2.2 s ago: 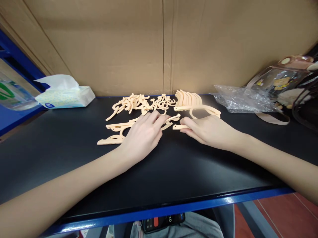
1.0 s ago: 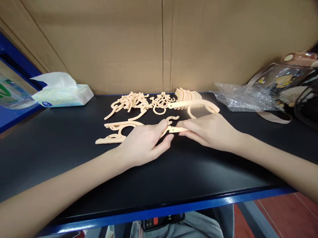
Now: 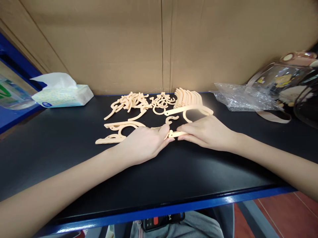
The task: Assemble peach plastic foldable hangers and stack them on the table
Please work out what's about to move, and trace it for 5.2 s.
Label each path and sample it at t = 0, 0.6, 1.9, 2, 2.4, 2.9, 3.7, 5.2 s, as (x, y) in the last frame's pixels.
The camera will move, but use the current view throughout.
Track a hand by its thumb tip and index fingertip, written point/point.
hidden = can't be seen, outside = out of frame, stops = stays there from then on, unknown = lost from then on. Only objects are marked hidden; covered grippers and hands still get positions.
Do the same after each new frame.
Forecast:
peach foldable hanger: (191, 117) (189, 122) (187, 125) (186, 127) (187, 131) (186, 128) (188, 121) (184, 130)
small curved peach hanger clip: (167, 124) (166, 123) (166, 123) (166, 123) (166, 123) (166, 123) (171, 117) (175, 124)
left hand: (171, 139)/(164, 135) (169, 137)/(160, 136) (171, 142)/(164, 142) (170, 141)/(163, 142) (168, 140)/(162, 142) (164, 142)/(162, 145) (165, 135)/(172, 135) (167, 142)/(180, 139)
right hand: (181, 137)/(180, 134) (181, 138)/(181, 139) (182, 135)/(181, 131) (186, 123)/(185, 124) (184, 122)/(184, 122) (188, 118)/(182, 117) (194, 108)/(195, 113) (187, 124)/(184, 123)

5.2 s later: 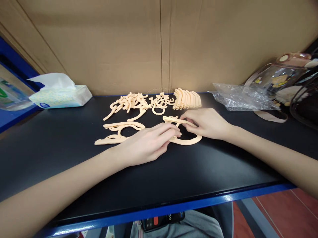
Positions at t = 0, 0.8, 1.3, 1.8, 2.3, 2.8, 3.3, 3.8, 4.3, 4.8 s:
peach foldable hanger: (183, 130) (181, 137) (165, 133) (164, 135) (163, 135) (162, 136) (164, 134) (166, 130) (165, 128) (165, 127)
small curved peach hanger clip: (174, 124) (177, 130) (185, 130) (193, 129) (201, 132) (196, 130) (187, 121) (188, 118) (191, 121) (190, 120)
left hand: (166, 142)/(179, 139) (166, 130)/(158, 135) (160, 130)/(157, 128) (164, 128)/(167, 126) (163, 128)/(167, 127) (161, 126)/(164, 124) (180, 154)/(175, 146) (176, 138)/(168, 143) (173, 133)/(166, 138) (173, 134)/(171, 139)
right hand: (186, 124)/(183, 123) (180, 131)/(186, 131) (182, 126)/(177, 126) (190, 118)/(185, 122) (188, 120)/(191, 120) (182, 138)/(197, 127) (189, 122)/(190, 123) (190, 120)/(192, 125) (183, 129)/(195, 130) (181, 127)/(196, 128)

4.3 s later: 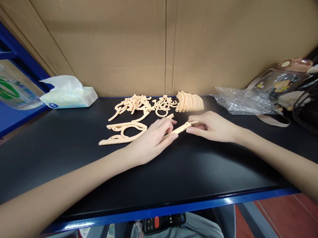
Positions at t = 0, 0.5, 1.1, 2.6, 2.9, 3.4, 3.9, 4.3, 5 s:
peach foldable hanger: (169, 129) (169, 128) (169, 128) (171, 131) (171, 131) (171, 131) (172, 132) (171, 136) (172, 141)
small curved peach hanger clip: (194, 123) (193, 122) (193, 123) (195, 128) (195, 129) (196, 129) (197, 131) (201, 131) (185, 144)
left hand: (176, 134)/(169, 139) (176, 135)/(174, 140) (176, 135)/(174, 140) (177, 137)/(180, 141) (177, 138)/(179, 143) (177, 139)/(180, 143) (177, 139)/(179, 143) (166, 135)/(175, 135) (169, 133)/(175, 128)
right hand: (186, 131)/(198, 131) (184, 129)/(198, 130) (184, 129)/(199, 131) (186, 133)/(202, 132) (185, 134)/(204, 132) (185, 134)/(204, 132) (185, 133)/(206, 133) (199, 139)/(197, 139) (199, 155)/(197, 157)

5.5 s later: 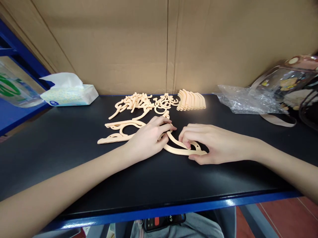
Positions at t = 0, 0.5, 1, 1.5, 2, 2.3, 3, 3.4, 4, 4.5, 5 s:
peach foldable hanger: (173, 140) (174, 137) (178, 137) (184, 141) (182, 139) (179, 129) (178, 131) (170, 128) (125, 128) stops
small curved peach hanger clip: (185, 145) (188, 139) (185, 134) (185, 132) (177, 132) (174, 123) (174, 124) hidden hidden hidden hidden
left hand: (166, 134)/(176, 130) (165, 133)/(177, 131) (164, 130)/(180, 124) (169, 140)/(182, 124) (181, 152)/(181, 122) (177, 141)/(181, 117) (178, 145)/(180, 117) (169, 141)/(173, 115) (122, 136)/(127, 117) (123, 138)/(129, 119) (124, 136)/(130, 119)
right hand: (192, 156)/(193, 152) (198, 147)/(188, 146) (195, 127)/(191, 131) (187, 133)/(185, 132) (187, 125)/(188, 127) (188, 125)/(194, 130) (189, 125)/(191, 131) (192, 114)/(187, 128) (186, 138)/(180, 126) stops

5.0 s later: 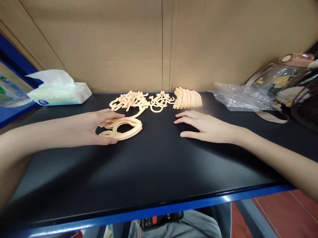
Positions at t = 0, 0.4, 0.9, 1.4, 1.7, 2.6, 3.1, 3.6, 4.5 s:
peach foldable hanger: (120, 128) (120, 128) (121, 128) (121, 128) (121, 128) (118, 123) stops
left hand: (119, 136)/(125, 119) (119, 136)/(125, 118) (119, 135)/(125, 118) (119, 136)/(125, 118) (116, 138)/(122, 115) (111, 131)/(117, 110) stops

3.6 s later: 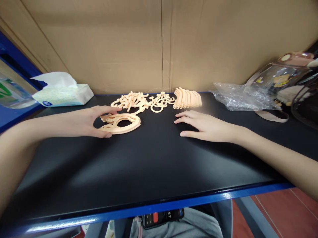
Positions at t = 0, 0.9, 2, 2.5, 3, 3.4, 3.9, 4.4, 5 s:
curved peach hanger arm: hidden hidden (197, 98) (203, 97) (213, 90) (185, 110) (173, 129) (175, 127) (174, 132)
curved peach hanger arm: hidden hidden (195, 98) (200, 97) (212, 99) (201, 122) (201, 122) (177, 137) (175, 135)
left hand: (113, 131)/(119, 109) (114, 131)/(119, 109) (130, 125)/(132, 100) (171, 143)/(177, 129) (170, 138)/(177, 126) (171, 134)/(176, 114) (163, 131)/(165, 131) (166, 127)/(162, 130) (167, 135)/(167, 133)
right hand: (182, 136)/(176, 125) (182, 136)/(175, 125) (196, 102)/(191, 101) (204, 102)/(207, 102) (220, 90)/(219, 86) (197, 106)/(189, 104) (204, 120)/(193, 114) (189, 141)/(192, 138) (185, 141)/(185, 137)

